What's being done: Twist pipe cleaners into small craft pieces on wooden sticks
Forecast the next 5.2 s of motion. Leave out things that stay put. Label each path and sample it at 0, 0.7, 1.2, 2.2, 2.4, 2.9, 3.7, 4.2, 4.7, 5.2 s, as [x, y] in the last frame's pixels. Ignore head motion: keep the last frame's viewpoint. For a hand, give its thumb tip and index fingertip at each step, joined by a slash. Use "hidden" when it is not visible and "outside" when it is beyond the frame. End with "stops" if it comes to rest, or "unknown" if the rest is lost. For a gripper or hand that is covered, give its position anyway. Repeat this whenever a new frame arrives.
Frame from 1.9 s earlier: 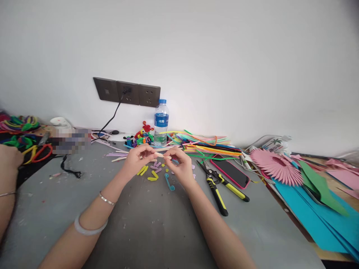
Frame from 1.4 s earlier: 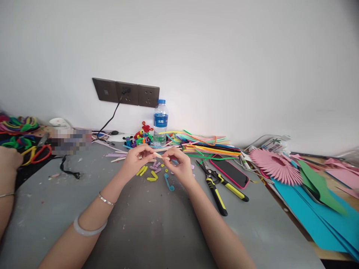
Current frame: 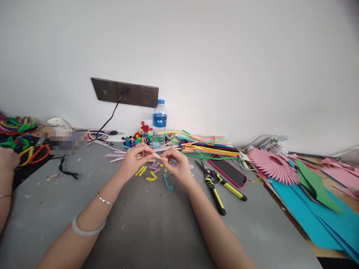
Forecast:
folded cream pipe cleaner piece: [157, 155] [157, 155] [157, 155] [159, 153] [156, 151] [115, 158] hidden hidden [117, 163] [117, 163]
folded cream pipe cleaner piece: hidden hidden hidden hidden hidden [135, 163] [136, 160] [135, 152] [155, 155] [158, 156]
left hand: [156, 154]/[154, 155] [156, 154]/[153, 155] [155, 153]/[153, 154] [155, 153]/[153, 154] [149, 150]/[147, 151] [121, 157]/[116, 159] [138, 162]/[136, 164] [141, 147]/[136, 154] [156, 152]/[154, 158] [158, 156]/[155, 158]
right hand: [162, 158]/[162, 161] [162, 158]/[162, 161] [162, 158]/[161, 160] [164, 156]/[162, 155] [164, 156]/[163, 151] [170, 151]/[168, 147] [170, 151]/[167, 147] [169, 152]/[165, 150] [156, 160]/[156, 154] [158, 158]/[158, 157]

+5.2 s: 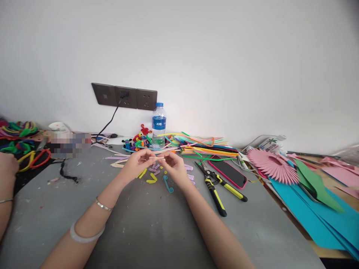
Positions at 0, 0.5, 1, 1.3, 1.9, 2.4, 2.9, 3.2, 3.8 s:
right hand: [158, 160]/[158, 159] [158, 160]/[159, 159] [161, 158]/[162, 157] [169, 151]/[163, 155] [160, 158]/[161, 160] stops

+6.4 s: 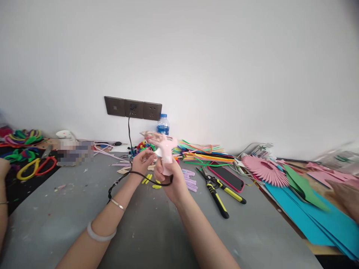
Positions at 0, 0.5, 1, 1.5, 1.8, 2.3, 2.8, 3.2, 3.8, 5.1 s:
pink hot glue gun: [163, 146] [181, 162] [180, 166] [180, 167] [180, 166] [183, 165] [120, 157] [65, 182] [77, 186] [77, 186]
folded cream pipe cleaner piece: hidden [153, 149] [158, 151] [158, 152] [159, 152] [158, 152] [159, 153] [163, 156] [172, 165] [169, 161]
left hand: [155, 151]/[153, 155] [151, 150]/[149, 151] [154, 153]/[153, 152] [154, 153]/[154, 153] [155, 154]/[154, 153] [155, 153]/[153, 153] [153, 153]/[153, 154] [159, 156]/[158, 157] [169, 164]/[166, 165] [165, 164]/[163, 164]
right hand: [160, 163]/[163, 162] [178, 170]/[171, 167] [176, 171]/[167, 171] [175, 171]/[167, 172] [174, 171]/[168, 172] [177, 171]/[175, 174] [110, 174]/[124, 153] [66, 200]/[78, 168] [198, 181]/[197, 176] [173, 163]/[174, 163]

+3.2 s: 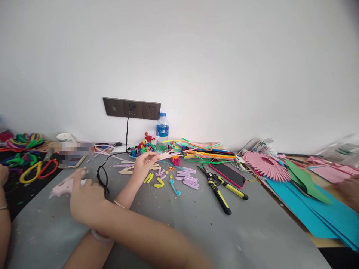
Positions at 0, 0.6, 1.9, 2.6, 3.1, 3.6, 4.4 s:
pink hot glue gun: [67, 185] [79, 188] stops
black and yellow cutting pliers: [214, 180] [214, 180] [214, 180] [214, 180] [214, 180] [214, 179] [217, 214]
folded cream pipe cleaner piece: [164, 155] [173, 163] [171, 159] [172, 161] [172, 161] [184, 177] [189, 192]
left hand: [159, 156]/[158, 156] [169, 163]/[167, 164] [166, 163]/[164, 163] [168, 164]/[167, 162] [167, 164]/[167, 164] [179, 177]/[179, 181] [183, 191]/[183, 196]
right hand: [70, 202]/[80, 170] [199, 178]/[198, 173] [174, 162]/[175, 161] [174, 162]/[174, 162] [174, 162]/[173, 160] [218, 196]/[223, 200] [220, 243]/[235, 255]

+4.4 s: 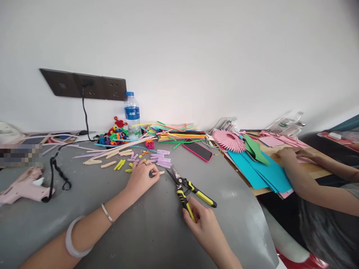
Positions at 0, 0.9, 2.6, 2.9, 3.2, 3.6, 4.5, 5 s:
pink hot glue gun: [22, 189] [22, 189] outside outside [87, 156] [137, 169] [140, 165] [141, 162]
folded cream pipe cleaner piece: [92, 161] [92, 161] [92, 161] [92, 161] [92, 161] [92, 161] [92, 163] [91, 175]
folded cream pipe cleaner piece: [160, 173] [157, 175] [154, 177] stops
left hand: [155, 173]/[155, 177] [157, 173]/[155, 177] [21, 195]/[27, 209] [4, 193]/outside [88, 178]/[73, 184] [86, 197]/[92, 188] [89, 167]/[87, 168] [83, 179]/[83, 183]
right hand: [185, 210]/[196, 217] [183, 215]/[190, 219] [124, 249]/[142, 249] [124, 222]/[131, 233] [68, 211]/[80, 182] [118, 183]/[117, 179] [131, 184]/[128, 183] [123, 182]/[128, 185]

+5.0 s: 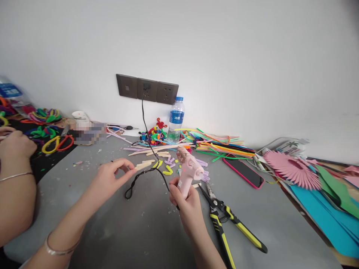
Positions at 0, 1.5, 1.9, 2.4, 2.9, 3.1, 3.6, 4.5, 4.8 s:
pink hot glue gun: [190, 167] [184, 159] [183, 160] [158, 146] [97, 155] stops
folded cream pipe cleaner piece: [140, 167] [165, 181] [163, 182] [139, 188] [129, 170] [134, 163] [179, 145] [189, 161] [190, 161]
left hand: [134, 168]/[132, 172] [152, 182]/[154, 186] [150, 183]/[153, 186] [126, 190]/[124, 194] [117, 175]/[117, 176] [124, 169]/[122, 169] [175, 146]/[171, 150] [188, 158]/[184, 163] [188, 158]/[185, 162]
right hand: [169, 183]/[170, 186] [166, 178]/[170, 183] [164, 180]/[167, 185] [147, 165]/[148, 166] [104, 163]/[108, 158] [111, 161]/[112, 162] [201, 152]/[200, 142] [193, 160]/[194, 163] [193, 161]/[194, 163]

